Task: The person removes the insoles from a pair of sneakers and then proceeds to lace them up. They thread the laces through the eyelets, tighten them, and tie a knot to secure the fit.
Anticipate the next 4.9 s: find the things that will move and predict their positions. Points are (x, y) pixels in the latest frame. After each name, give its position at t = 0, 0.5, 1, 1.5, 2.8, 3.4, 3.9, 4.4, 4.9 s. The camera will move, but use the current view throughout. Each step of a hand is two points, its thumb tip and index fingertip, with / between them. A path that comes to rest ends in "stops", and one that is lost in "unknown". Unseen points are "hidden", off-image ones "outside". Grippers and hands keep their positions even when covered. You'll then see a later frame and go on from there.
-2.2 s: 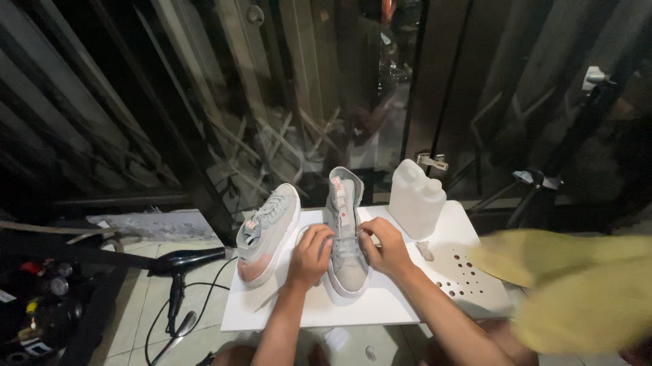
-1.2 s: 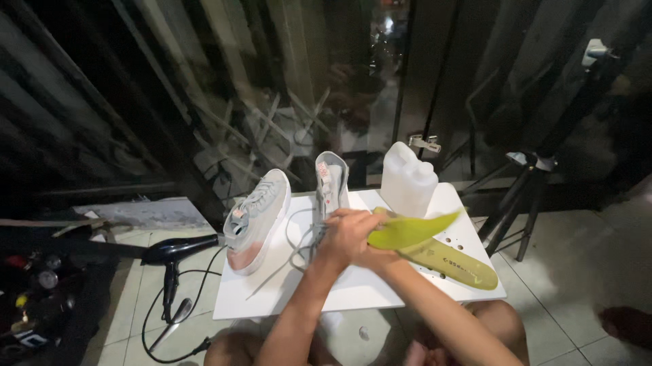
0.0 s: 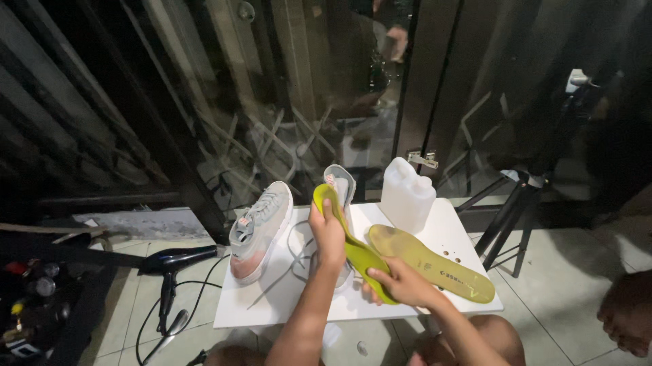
grey and pink sneaker: (342, 216) (342, 216) (342, 216) (342, 216) (320, 224) (333, 237) (340, 244) (326, 252) (326, 252)
yellow-green insole: (356, 249) (352, 254) (370, 237) (348, 256) (476, 232) (448, 231) (458, 241) stops
yellow-green insole: (432, 263) (432, 263) (432, 263) (432, 263) (432, 263) (432, 263) (452, 284) (445, 288) (453, 291)
left hand: (327, 207)/(334, 203) (326, 202)/(331, 212) (318, 229)/(335, 197) (304, 215)/(315, 218) (338, 275)/(307, 240) (310, 292)/(305, 247) (307, 279)/(315, 244) (258, 263)/(248, 245) (269, 279)/(256, 247)
right hand: (367, 276)/(367, 290) (376, 273)/(369, 295) (390, 257)/(407, 273) (381, 285)/(373, 291) (498, 262)/(499, 252) (452, 263)/(469, 245) (391, 264)/(390, 234) (394, 257)/(393, 247) (300, 272)/(304, 271)

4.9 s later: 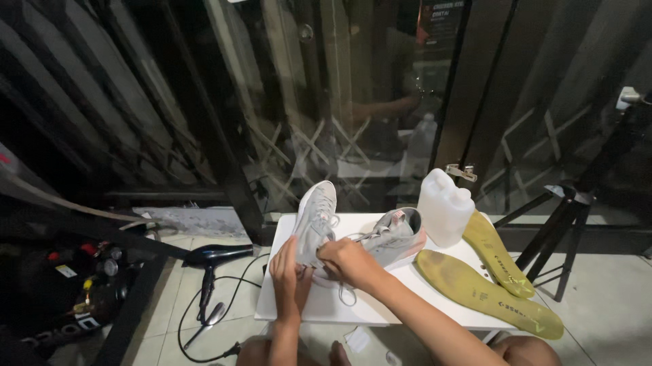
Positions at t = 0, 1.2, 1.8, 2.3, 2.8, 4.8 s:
grey and pink sneaker: (385, 242) (344, 237) (382, 215) (418, 209) (357, 244) (352, 251)
grey and pink sneaker: (315, 226) (296, 227) (301, 237) stops
grey shoelace: (357, 240) (357, 240) (357, 240) (357, 240) (379, 237) (446, 196)
left hand: (306, 276)/(297, 244) (278, 265)/(266, 258) (279, 266)/(266, 258) (307, 269)/(281, 255) (331, 250)/(342, 243) (340, 250)/(338, 233)
right hand: (337, 270)/(342, 269) (407, 236)/(394, 215) (418, 224)/(420, 238) (458, 232)/(452, 234) (410, 273)/(405, 267) (515, 197)/(495, 183)

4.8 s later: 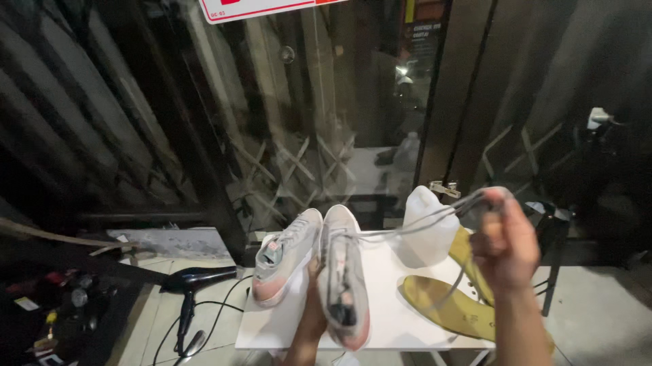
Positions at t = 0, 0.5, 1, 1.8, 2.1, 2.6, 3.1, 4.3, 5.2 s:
grey and pink sneaker: (342, 277) (358, 276) (360, 278) (361, 277) (360, 279) (358, 281) (355, 286) (363, 231) (350, 257)
grey shoelace: (438, 219) (356, 245) (357, 248) (359, 247) (357, 248) (372, 245) (405, 220) (368, 218) (364, 250)
left hand: (331, 273)/(328, 254) (337, 271)/(332, 259) (341, 253)/(341, 239) (344, 258)/(348, 244) (344, 260)/(347, 245) (337, 252)/(345, 239) (375, 254)/(364, 231) (352, 267)/(349, 247) (337, 225)/(322, 204)
right hand: (505, 216)/(485, 203) (365, 245)/(360, 245) (369, 245)/(364, 237) (369, 246)/(364, 241) (369, 246)/(365, 242) (370, 217)/(362, 221) (416, 191)/(409, 183) (374, 258)/(365, 239) (363, 273)/(358, 265)

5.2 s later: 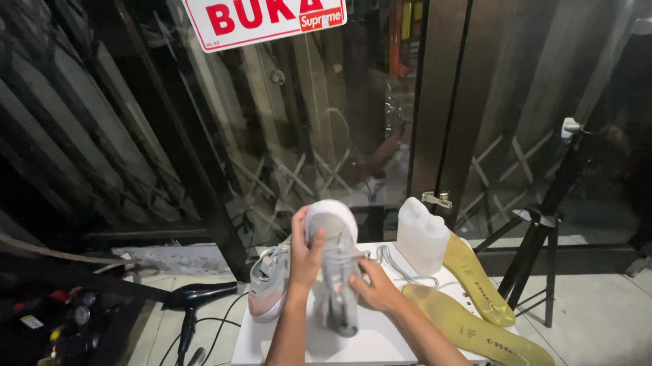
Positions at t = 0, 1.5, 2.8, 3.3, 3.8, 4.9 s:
grey and pink sneaker: (335, 264) (335, 311) (341, 315) stops
grey shoelace: (351, 258) (358, 290) (360, 265) (356, 269) (375, 279) (368, 262)
left hand: (323, 234)/(310, 214) (330, 260)/(323, 253) unknown
right hand: (351, 280)/(347, 273) (357, 283)/(364, 287) (366, 253)/(365, 254) (356, 263)/(356, 262) (377, 266)/(380, 266) (373, 241)/(374, 242)

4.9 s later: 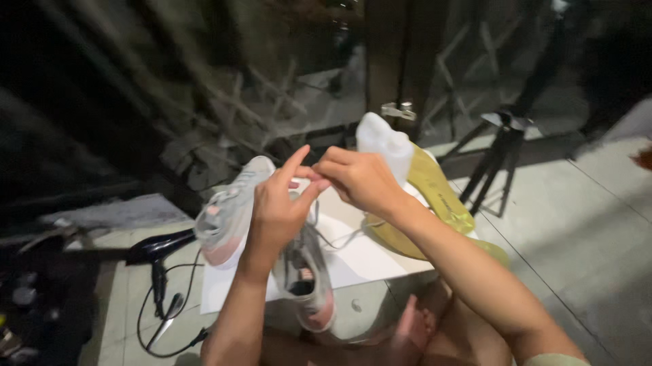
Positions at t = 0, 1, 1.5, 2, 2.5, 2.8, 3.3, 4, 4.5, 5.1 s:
grey shoelace: (318, 208) (298, 169) (304, 187) (273, 167) (304, 202) (298, 209) (303, 214) stops
left hand: (323, 189)/(307, 156) (288, 176)/(300, 165) (281, 208)/(283, 172) (220, 164)/(237, 170) (295, 215)/(292, 224) (294, 225)/(297, 227) (310, 226)/(298, 223) (304, 225)/(303, 221) stops
right hand: (321, 184)/(323, 185) (313, 170)/(310, 168) (314, 182)/(313, 181) (325, 186)/(321, 184) (310, 210)/(310, 209) (305, 219)/(304, 218) (311, 220)/(308, 219) (312, 219)/(308, 218) (319, 212)/(317, 215) (319, 211)/(314, 213)

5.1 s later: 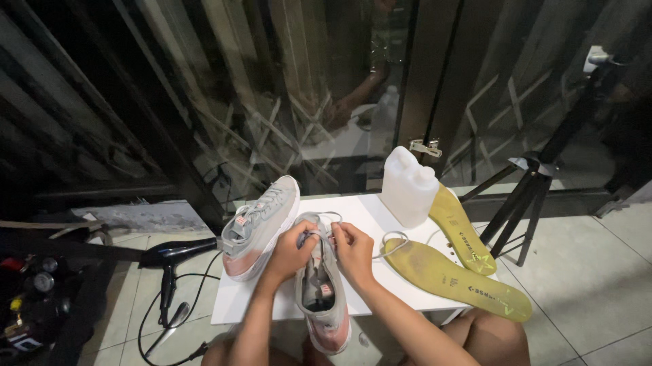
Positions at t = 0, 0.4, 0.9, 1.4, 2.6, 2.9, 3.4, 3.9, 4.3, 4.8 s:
left hand: (318, 241)/(319, 238) (316, 227)/(318, 241) (317, 245)/(314, 243) (321, 239)/(317, 244) (305, 230)/(300, 229) (319, 241)/(304, 241) (314, 243)/(307, 245) (308, 235)/(303, 239) (302, 236)/(300, 238) (296, 237)/(302, 239)

